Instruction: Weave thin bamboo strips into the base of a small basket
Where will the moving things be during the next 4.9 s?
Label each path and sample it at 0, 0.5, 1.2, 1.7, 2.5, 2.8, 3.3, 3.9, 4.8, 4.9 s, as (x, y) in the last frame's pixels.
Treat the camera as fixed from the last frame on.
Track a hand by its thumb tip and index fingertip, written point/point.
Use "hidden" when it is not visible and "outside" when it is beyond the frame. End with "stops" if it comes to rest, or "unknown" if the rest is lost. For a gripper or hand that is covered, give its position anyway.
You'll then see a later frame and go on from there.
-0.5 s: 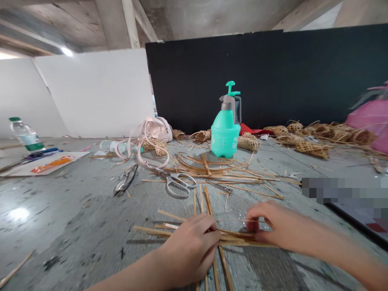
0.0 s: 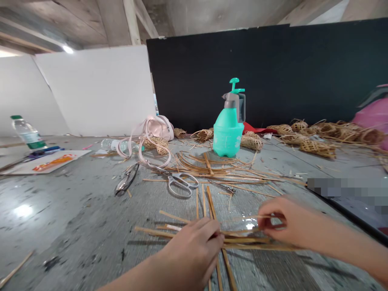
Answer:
thin bamboo strip: (244, 218) (239, 221) (230, 221) (228, 221) (228, 220) (227, 222) (224, 221) (220, 224) (223, 217) (224, 220)
left hand: (218, 251)/(224, 250) (217, 254)/(226, 250) (214, 255)/(224, 255) (217, 257)/(227, 256) (215, 255)/(224, 260) (216, 255)/(224, 261) (215, 256)/(222, 262) (214, 259)/(225, 257) (203, 230)/(210, 243) (201, 234)/(210, 246)
right hand: (267, 229)/(262, 234) (258, 237)/(265, 249) (246, 235)/(246, 238) (242, 235)/(240, 240) (240, 229)/(246, 240) (243, 231)/(246, 240) (240, 233)/(237, 239) (243, 235)/(239, 244) (240, 235)/(236, 239) (242, 232)/(237, 236)

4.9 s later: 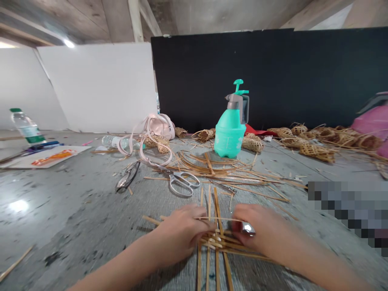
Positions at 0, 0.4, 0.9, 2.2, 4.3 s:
thin bamboo strip: (224, 219) (226, 213) (236, 216) (240, 250) (248, 257)
left hand: (203, 232)/(211, 244) (213, 232)/(223, 241) (224, 233)/(233, 230) (223, 235)/(228, 233) (230, 245)/(232, 242)
right hand: (242, 231)/(238, 235) (245, 218)/(235, 222) (246, 218)/(234, 213) (256, 235)/(250, 243) (271, 247)/(257, 251)

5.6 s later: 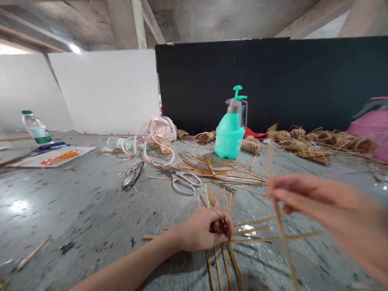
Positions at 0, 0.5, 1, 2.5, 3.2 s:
thin bamboo strip: (279, 220) (258, 233) (240, 244) stops
left hand: (226, 241)/(231, 240) (227, 243)/(236, 234) (228, 246)/(236, 224) (227, 239)/(225, 231) (226, 239)/(225, 227)

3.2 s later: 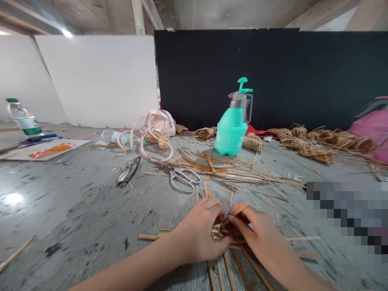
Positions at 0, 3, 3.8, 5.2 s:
left hand: (227, 242)/(226, 229) (227, 241)/(232, 233) (233, 243)/(249, 241) (231, 238)/(248, 246)
right hand: (232, 216)/(229, 224) (266, 238)/(267, 252) (260, 221)/(260, 228) (259, 233)/(263, 249)

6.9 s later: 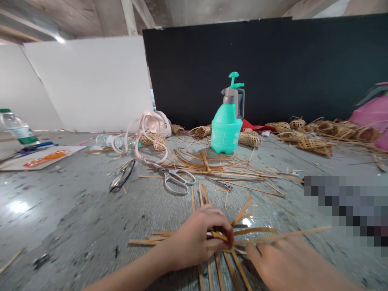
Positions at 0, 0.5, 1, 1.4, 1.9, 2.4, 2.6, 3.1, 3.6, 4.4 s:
thin bamboo strip: hidden hidden hidden hidden hidden hidden hidden hidden (206, 160) (220, 165)
left hand: (233, 249)/(234, 251) (235, 250)/(235, 250) (233, 248)/(234, 244) (238, 251)/(232, 245) (240, 254)/(237, 251) (240, 257)/(233, 253) (240, 256)/(233, 250) (239, 255)/(234, 251) (242, 259)/(234, 253) (240, 259)/(234, 253)

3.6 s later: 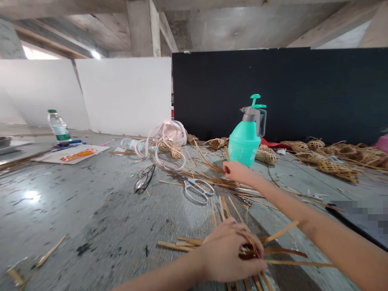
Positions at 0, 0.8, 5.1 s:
woven bamboo strip base: (238, 249) (237, 250) (247, 257)
thin bamboo strip: (224, 171) (237, 178) (245, 232)
left hand: (271, 276)/(262, 269) (270, 275)/(262, 268) (243, 250)/(242, 253)
right hand: (223, 175)/(222, 171) (234, 173)/(233, 171) (247, 210)/(250, 211)

